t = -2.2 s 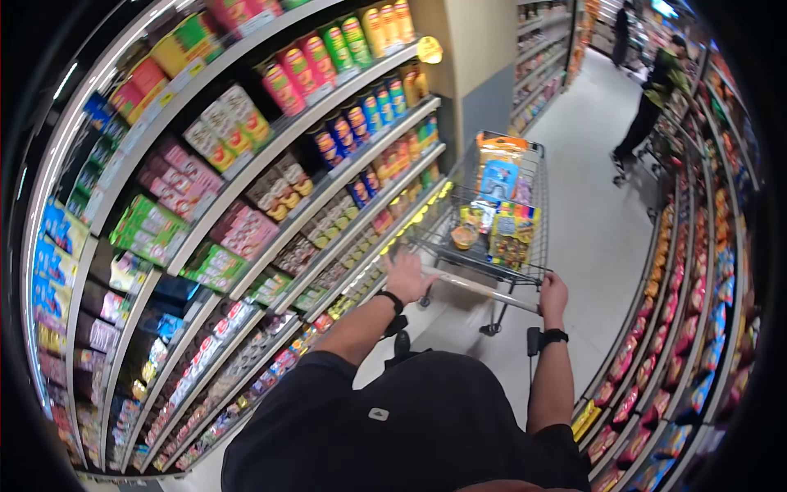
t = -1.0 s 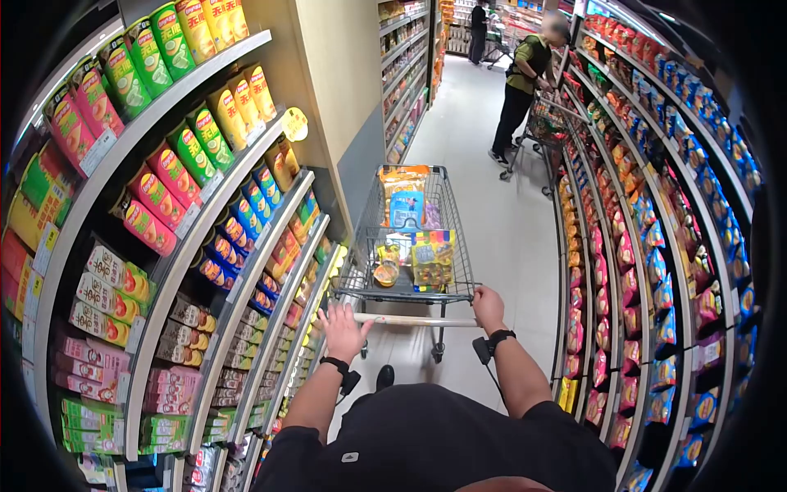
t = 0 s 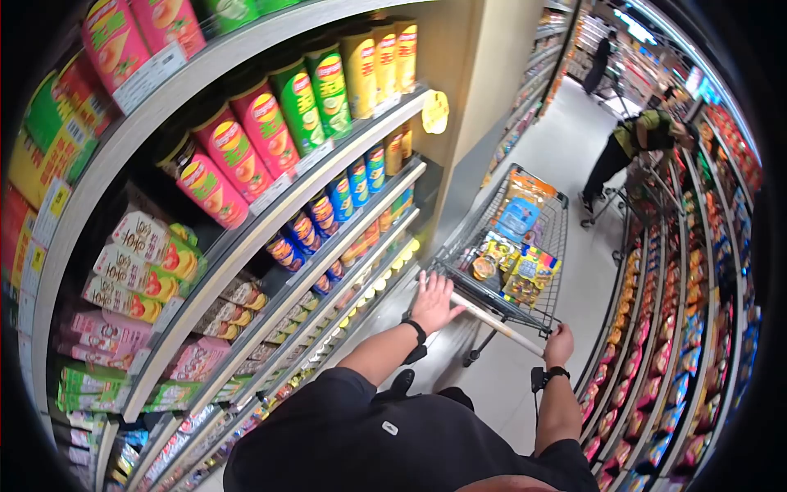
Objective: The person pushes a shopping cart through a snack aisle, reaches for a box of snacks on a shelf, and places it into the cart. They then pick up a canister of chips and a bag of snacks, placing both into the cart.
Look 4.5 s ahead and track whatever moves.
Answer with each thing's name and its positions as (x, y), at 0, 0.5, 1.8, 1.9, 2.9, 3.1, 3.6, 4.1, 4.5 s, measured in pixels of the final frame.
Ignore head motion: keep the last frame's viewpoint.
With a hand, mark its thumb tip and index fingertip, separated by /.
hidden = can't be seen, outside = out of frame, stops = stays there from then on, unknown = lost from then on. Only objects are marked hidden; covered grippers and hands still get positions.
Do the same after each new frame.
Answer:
metal shopping cart: (507, 256) (518, 252) (524, 249) (524, 250) (516, 243) (511, 242) (510, 177) stops
left hand: (465, 306)/(448, 280) (405, 333)/(393, 315) (388, 426)/(393, 432) (392, 431)/(400, 436) (376, 430)/(385, 435) (356, 406)/(357, 410) (227, 228)/(188, 224) (229, 195)/(169, 197) (235, 199)/(174, 202)
right hand: (558, 328)/(559, 326) (559, 315)/(563, 310) (480, 291)/(484, 283) (482, 292)/(486, 285) (465, 281)/(470, 275) (465, 281)/(470, 274) (406, 204)/(402, 179) (291, 138)/(290, 110) (297, 139)/(299, 112)

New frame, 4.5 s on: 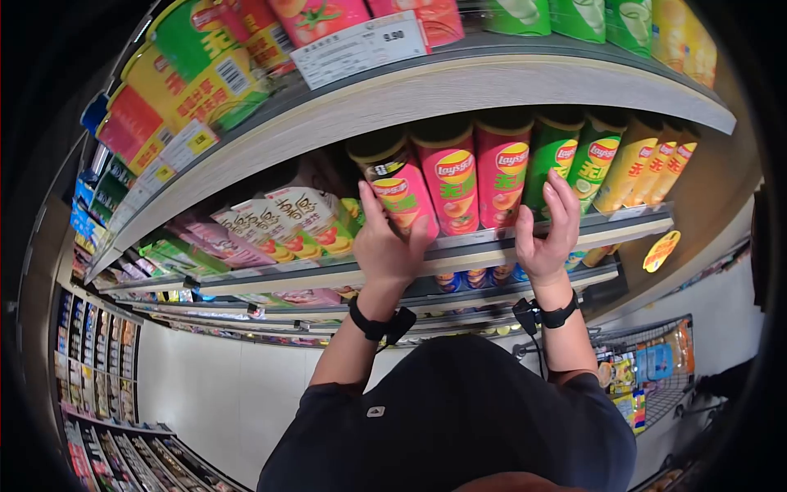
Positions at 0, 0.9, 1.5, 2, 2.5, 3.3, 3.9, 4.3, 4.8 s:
left hand: (426, 219)/(358, 184) (428, 221)/(362, 192) (428, 219)/(367, 189) (428, 219)/(367, 188) (429, 218)/(364, 187) (437, 226)/(372, 186) (428, 223)/(377, 190) stops
right hand: (527, 207)/(546, 183) (537, 205)/(567, 175) (588, 197)/(629, 172) (577, 183)/(615, 155) (573, 181)/(611, 154) (566, 193)/(616, 166) (564, 191)/(608, 162) unknown

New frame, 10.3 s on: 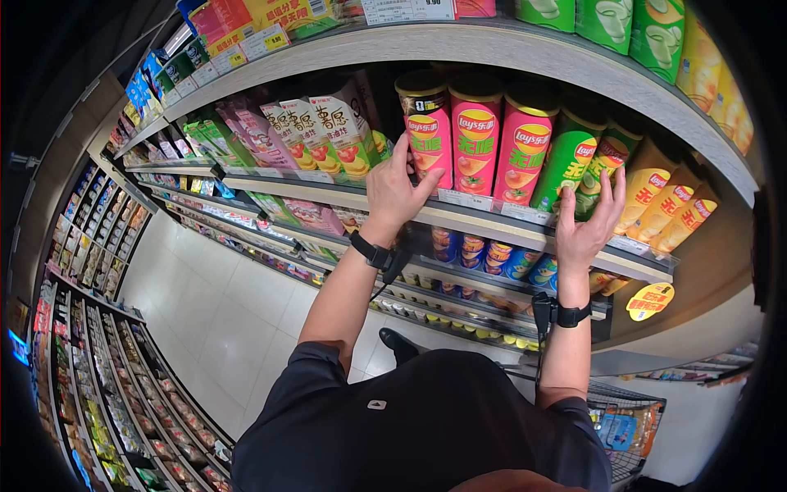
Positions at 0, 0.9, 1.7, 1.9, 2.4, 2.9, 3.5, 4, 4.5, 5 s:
left hand: (441, 172)/(409, 132) (441, 173)/(409, 134) (441, 175)/(410, 133) (441, 176)/(410, 134) (443, 176)/(415, 135) (442, 177)/(409, 135) (437, 172)/(409, 134) (428, 171)/(398, 131) (370, 229)/(367, 200) (296, 270)/(299, 271)

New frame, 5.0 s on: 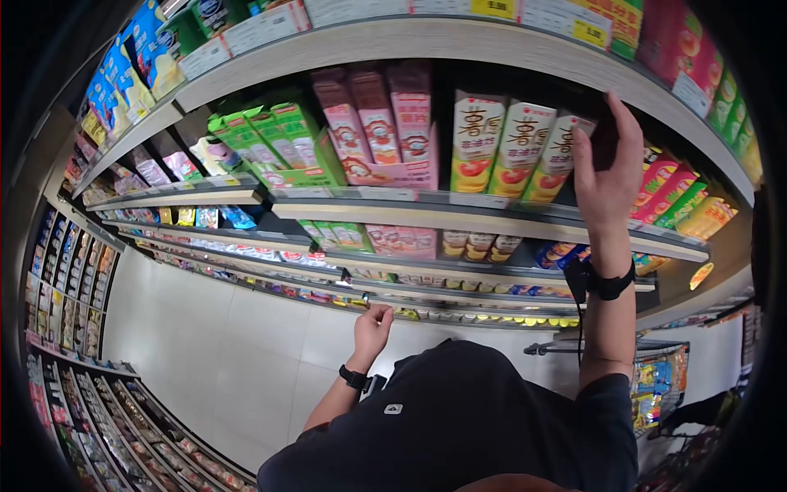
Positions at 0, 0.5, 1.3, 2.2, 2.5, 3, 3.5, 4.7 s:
white and green Orion potato chip box: (557, 160) (561, 158) (588, 181) (416, 267) (423, 260) (423, 278) (420, 280) (428, 282)
left hand: (392, 310)/(392, 309) (403, 285)/(402, 281) (394, 295)/(394, 291) (422, 329)/(426, 288) (425, 326)/(427, 279) (412, 285)/(394, 230) (395, 257)/(379, 217) (404, 284)/(407, 241)
right hand: (580, 127)/(609, 93) (551, 129)/(570, 114) (586, 183)/(629, 187) (419, 313)/(448, 250) (430, 321)/(442, 268) (439, 329)/(451, 279) (436, 331)/(449, 282) (443, 332)/(456, 283)

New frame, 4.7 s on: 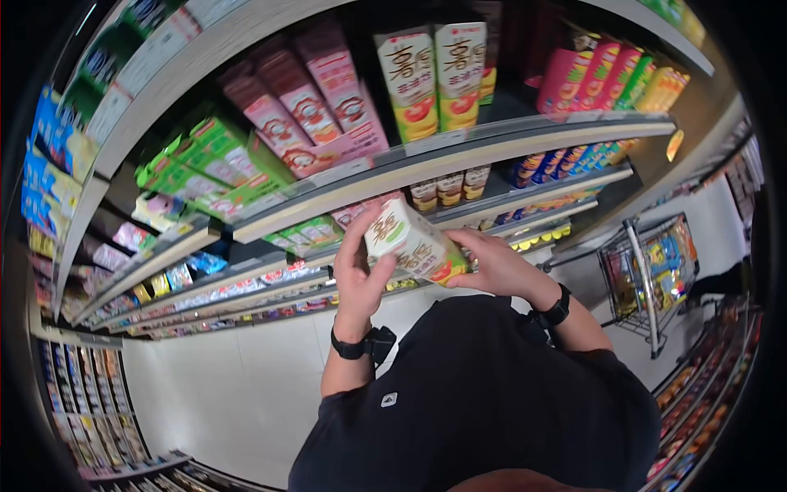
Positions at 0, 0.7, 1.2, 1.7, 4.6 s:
white and green Orion potato chip box: (416, 244) (530, 123) (511, 66) (495, 73) (509, 85)
left hand: (394, 255)/(379, 209) (402, 327)/(394, 326) (386, 354)/(389, 359) (392, 337)/(391, 342) (398, 321)/(400, 329)
right hand: (452, 287)/(445, 233) (524, 133)/(542, 90) (506, 108)/(518, 76) (504, 109)/(509, 80) (522, 262)/(525, 260)

